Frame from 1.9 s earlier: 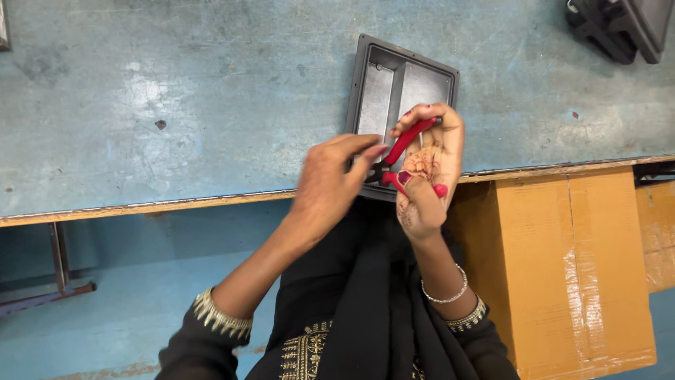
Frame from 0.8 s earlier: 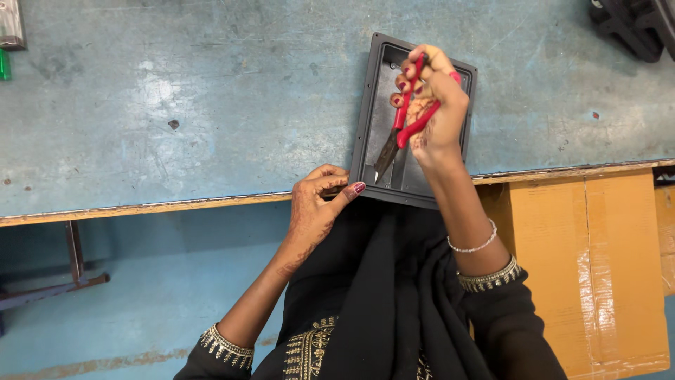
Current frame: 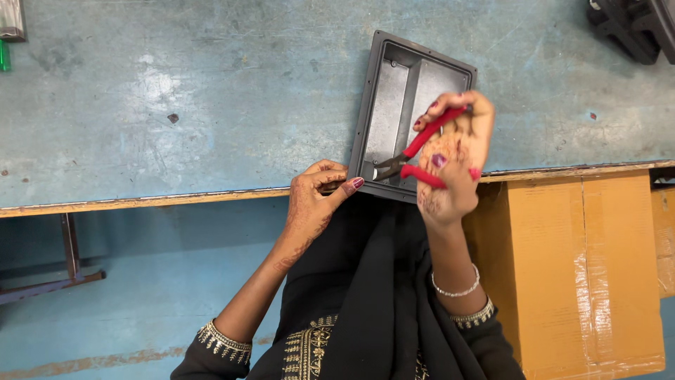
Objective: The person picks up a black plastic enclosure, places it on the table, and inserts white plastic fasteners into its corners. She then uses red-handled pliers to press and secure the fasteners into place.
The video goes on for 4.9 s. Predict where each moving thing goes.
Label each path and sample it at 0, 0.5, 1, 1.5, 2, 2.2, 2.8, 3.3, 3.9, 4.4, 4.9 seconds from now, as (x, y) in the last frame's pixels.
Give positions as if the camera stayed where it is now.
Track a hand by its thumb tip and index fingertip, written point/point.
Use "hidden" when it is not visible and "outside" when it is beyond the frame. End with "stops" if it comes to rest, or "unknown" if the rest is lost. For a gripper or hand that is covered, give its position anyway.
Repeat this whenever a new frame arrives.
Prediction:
red-handled pliers: (406, 163) (394, 123) (405, 130) (418, 151) (408, 162) (404, 168) (411, 138) (396, 119) (415, 154) (422, 156) (413, 157)
left hand: (360, 183)/(354, 179) (357, 183)/(350, 177) (382, 132)/(372, 110) (427, 119)/(428, 114) (413, 136)/(416, 126) (377, 152)/(356, 123) (364, 174)/(353, 175) (364, 175)/(353, 177) (366, 176)/(355, 172) (432, 140)/(435, 127) (431, 125)/(429, 121)
right hand: (442, 158)/(456, 98) (414, 59)/(398, 51) (436, 84)/(436, 45) (451, 154)/(492, 56) (430, 173)/(456, 86) (423, 177)/(452, 107) (454, 107)/(451, 87) (413, 63)/(413, 62) (451, 143)/(457, 111) (458, 162)/(495, 92) (441, 168)/(499, 86)

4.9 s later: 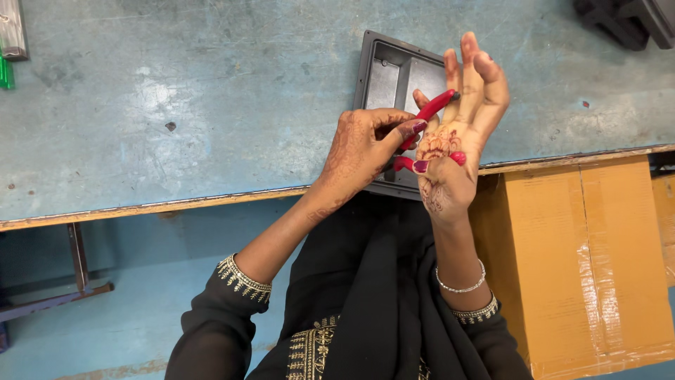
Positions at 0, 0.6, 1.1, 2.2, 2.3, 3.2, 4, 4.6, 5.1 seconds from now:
red-handled pliers: (402, 154) (401, 164) (392, 160) (392, 122) (397, 130) (392, 124) (390, 166) (383, 115) (411, 104)
left hand: (418, 122)/(418, 118) (410, 136)/(411, 123) (356, 172)/(344, 174) (355, 170)/(343, 173) (354, 169)/(343, 173) (354, 171)/(345, 178) (352, 170)/(345, 176) (352, 171)/(343, 179) (352, 167)/(345, 170)
right hand: (430, 164)/(481, 80) (422, 179)/(441, 103) (412, 168)/(428, 135) (413, 67)/(411, 58) (428, 90)/(428, 78) (416, 67)/(414, 74) (403, 163)/(411, 154) (392, 53)/(398, 65) (443, 53)/(432, 56)

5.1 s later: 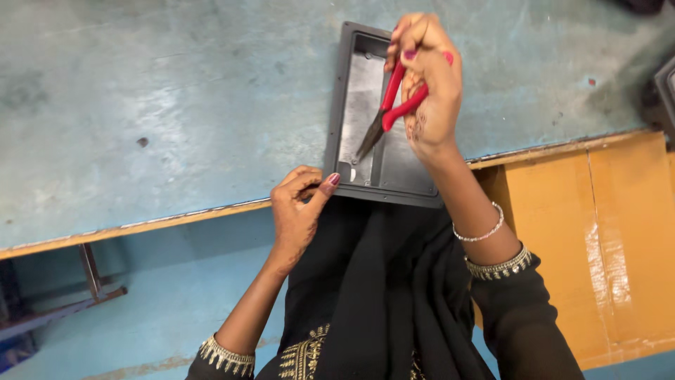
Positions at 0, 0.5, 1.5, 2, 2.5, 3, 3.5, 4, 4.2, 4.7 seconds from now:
red-handled pliers: (387, 114) (418, 102) (372, 153) (355, 157) (355, 164) (372, 110) (382, 155) (361, 183) (367, 191) (372, 172)
left hand: (334, 180)/(329, 182) (323, 185)/(320, 185) (329, 183)/(325, 184) (333, 181)/(330, 183) (333, 181)/(331, 185) (334, 184)/(330, 189) (331, 185)/(328, 190) (364, 166)/(367, 150) (379, 172)/(390, 154) (398, 141)/(409, 125)
right hand: (417, 56)/(407, 60) (475, 69)/(471, 68) (398, 166)/(413, 149) (392, 167)/(427, 130) (390, 159)/(412, 143) (384, 44)/(391, 34) (422, 123)/(444, 118) (409, 170)/(425, 164) (367, 198)/(399, 175) (422, 182)/(426, 132)

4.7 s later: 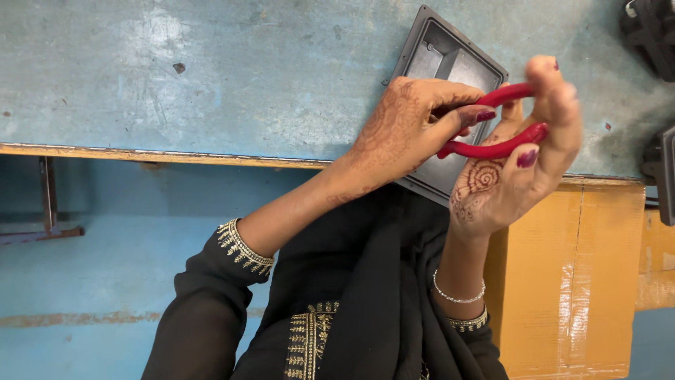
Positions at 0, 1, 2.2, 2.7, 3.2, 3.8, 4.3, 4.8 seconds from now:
red-handled pliers: (451, 137) (429, 145) (424, 132) (425, 90) (440, 139) stops
left hand: (481, 113)/(491, 101) (462, 119)/(466, 116) (374, 156)/(364, 154) (378, 156)/(364, 154) (449, 132)/(457, 113) (446, 119)/(451, 111) (444, 125)/(447, 118) (410, 122)/(396, 85)
right hand: (528, 150)/(545, 100) (472, 165)/(524, 113) (475, 107)/(488, 70) (460, 28)/(466, 24) (489, 126)/(514, 107) (463, 155)/(565, 73) (460, 158)/(526, 66) (463, 152)/(491, 117)

